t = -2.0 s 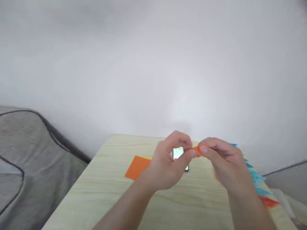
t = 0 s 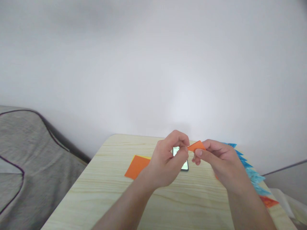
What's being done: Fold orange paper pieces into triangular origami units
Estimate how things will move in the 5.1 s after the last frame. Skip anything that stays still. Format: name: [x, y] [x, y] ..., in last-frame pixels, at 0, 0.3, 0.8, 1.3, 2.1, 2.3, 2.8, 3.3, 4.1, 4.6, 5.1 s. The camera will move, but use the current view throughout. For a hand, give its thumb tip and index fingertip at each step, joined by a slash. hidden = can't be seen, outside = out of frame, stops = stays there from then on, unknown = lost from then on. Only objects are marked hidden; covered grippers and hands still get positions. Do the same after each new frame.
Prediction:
folded orange origami unit: [197, 146] [197, 154] [192, 148] [190, 146] [196, 149] [200, 146] [202, 152] [192, 147] [195, 150] [195, 146] [193, 142]
left hand: [185, 147]/[188, 149] [192, 147]/[190, 153] [190, 141]/[189, 147] [190, 138]/[185, 145] [195, 142]/[191, 148] [198, 148]/[194, 145] [205, 160]/[204, 143] [196, 150]/[194, 151] [193, 148]/[199, 153] [191, 141]/[192, 143] [187, 139]/[190, 137]
right hand: [196, 150]/[197, 158] [189, 155]/[192, 163] [199, 150]/[197, 158] [195, 151]/[193, 152] [197, 149]/[198, 138] [199, 147]/[198, 145] [197, 149]/[192, 152] [198, 148]/[196, 148] [198, 149]/[197, 149] [205, 143]/[205, 142] [196, 154]/[196, 145]

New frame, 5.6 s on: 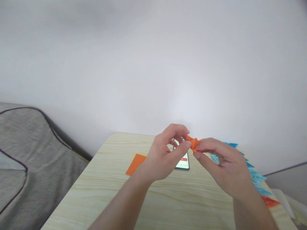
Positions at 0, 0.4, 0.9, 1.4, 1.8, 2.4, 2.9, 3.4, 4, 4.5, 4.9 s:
folded orange origami unit: [193, 143] [192, 152] [192, 150] [195, 150] [196, 149] stops
left hand: [190, 143]/[189, 136] [190, 158]/[194, 159] [191, 155]/[191, 158] [196, 155]/[194, 155] [196, 153]/[192, 154] [194, 150]/[195, 150] [194, 149]/[194, 153] [193, 149]/[194, 153] [190, 147]/[190, 151] [192, 152]/[193, 153] [188, 148]/[190, 152]
right hand: [197, 154]/[195, 152] [195, 158]/[193, 159] [196, 157]/[194, 157] [199, 156]/[203, 155] [198, 153]/[199, 145] [200, 152]/[199, 146] [200, 151]/[198, 151] [196, 152]/[195, 155] [195, 151]/[192, 150] [195, 153]/[195, 159] [194, 152]/[191, 154]

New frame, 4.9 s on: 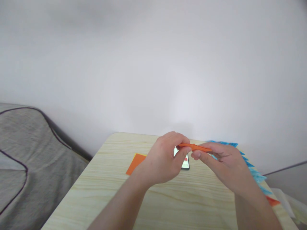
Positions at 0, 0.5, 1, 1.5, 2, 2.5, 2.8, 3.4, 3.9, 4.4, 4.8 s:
folded orange origami unit: [195, 147] [199, 147] [200, 147] [198, 145] [197, 145] [195, 144] [196, 147] [198, 148] [200, 148] [202, 145] [208, 144]
left hand: [188, 148]/[190, 152] [189, 149]/[193, 150] [190, 150]/[193, 150] [187, 148]/[191, 149] [185, 146]/[189, 147] [186, 146]/[189, 147] [186, 148]/[190, 149] [187, 150]/[191, 151] [187, 150]/[191, 150] [190, 150]/[198, 150] [193, 154]/[203, 153]
right hand: [194, 151]/[191, 154] [199, 150]/[199, 150] [199, 150]/[199, 153] [200, 150]/[198, 149] [201, 150]/[199, 147] [201, 147]/[200, 144] [201, 149]/[198, 147] [199, 149]/[196, 147] [202, 150]/[198, 146] [201, 149]/[201, 142] [203, 143]/[209, 134]

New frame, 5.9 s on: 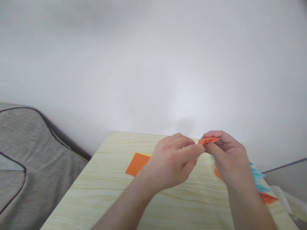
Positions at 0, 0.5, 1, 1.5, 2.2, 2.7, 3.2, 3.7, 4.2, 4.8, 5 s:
folded orange origami unit: [207, 141] [208, 143] [204, 143] [204, 143] [203, 143] [203, 145] [210, 158] [242, 189] [243, 191] [246, 197] [246, 197]
orange paper sheet: [138, 164] [138, 164] [138, 164] [138, 164] [138, 164] [138, 164] [138, 164] [138, 164] [138, 164] [138, 164] [138, 210]
left hand: [193, 154]/[202, 157] [194, 154]/[204, 157] [196, 152]/[203, 151] [198, 153]/[203, 152] [195, 150]/[200, 149] [196, 152]/[201, 151] [205, 162]/[210, 159] unknown
right hand: [204, 142]/[205, 136] [203, 143]/[204, 139] [206, 139]/[204, 137] [206, 140]/[204, 137] [205, 141]/[203, 137] [209, 146]/[206, 142] [216, 159]/[214, 161] [251, 199]/[248, 200] [251, 200]/[246, 198] outside/[251, 215] [256, 219]/[255, 204]

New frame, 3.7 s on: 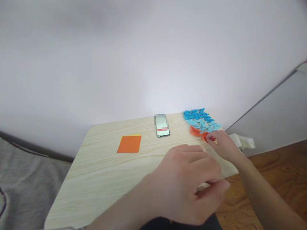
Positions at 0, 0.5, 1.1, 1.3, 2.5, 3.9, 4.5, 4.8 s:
orange paper sheet: [130, 144] [130, 144] [130, 144] [131, 142] [134, 141] [167, 164] [172, 170] [174, 168]
left hand: [223, 183]/[211, 190] [174, 153]/[171, 158] [147, 150]/[143, 139] [143, 148]/[137, 140] [139, 148]/[135, 144] [171, 177]/[172, 178] [166, 182]/[169, 179] [164, 183]/[164, 171]
right hand: [209, 139]/[208, 141] [210, 141]/[208, 141] [211, 155]/[210, 149] [213, 149]/[213, 142] [205, 144]/[206, 140] [175, 175]/[172, 172] [178, 180]/[175, 179] [174, 168]/[173, 165]

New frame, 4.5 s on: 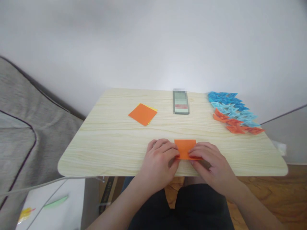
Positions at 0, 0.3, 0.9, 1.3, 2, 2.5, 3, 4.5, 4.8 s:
left hand: [178, 158]/[182, 156] [175, 159]/[178, 146] [174, 158]/[179, 151] [174, 159]/[180, 153] [175, 160]/[180, 152] [175, 161]/[180, 153] [176, 161]/[179, 155] [174, 155]/[180, 154] [172, 155]/[180, 154]
right hand: [193, 160]/[190, 158] [190, 147]/[189, 144] [187, 145]/[185, 145] [186, 144]/[183, 145] [190, 143]/[189, 138] [191, 144]/[190, 138] [192, 142]/[194, 132] [185, 157]/[184, 155] [180, 169]/[181, 156]

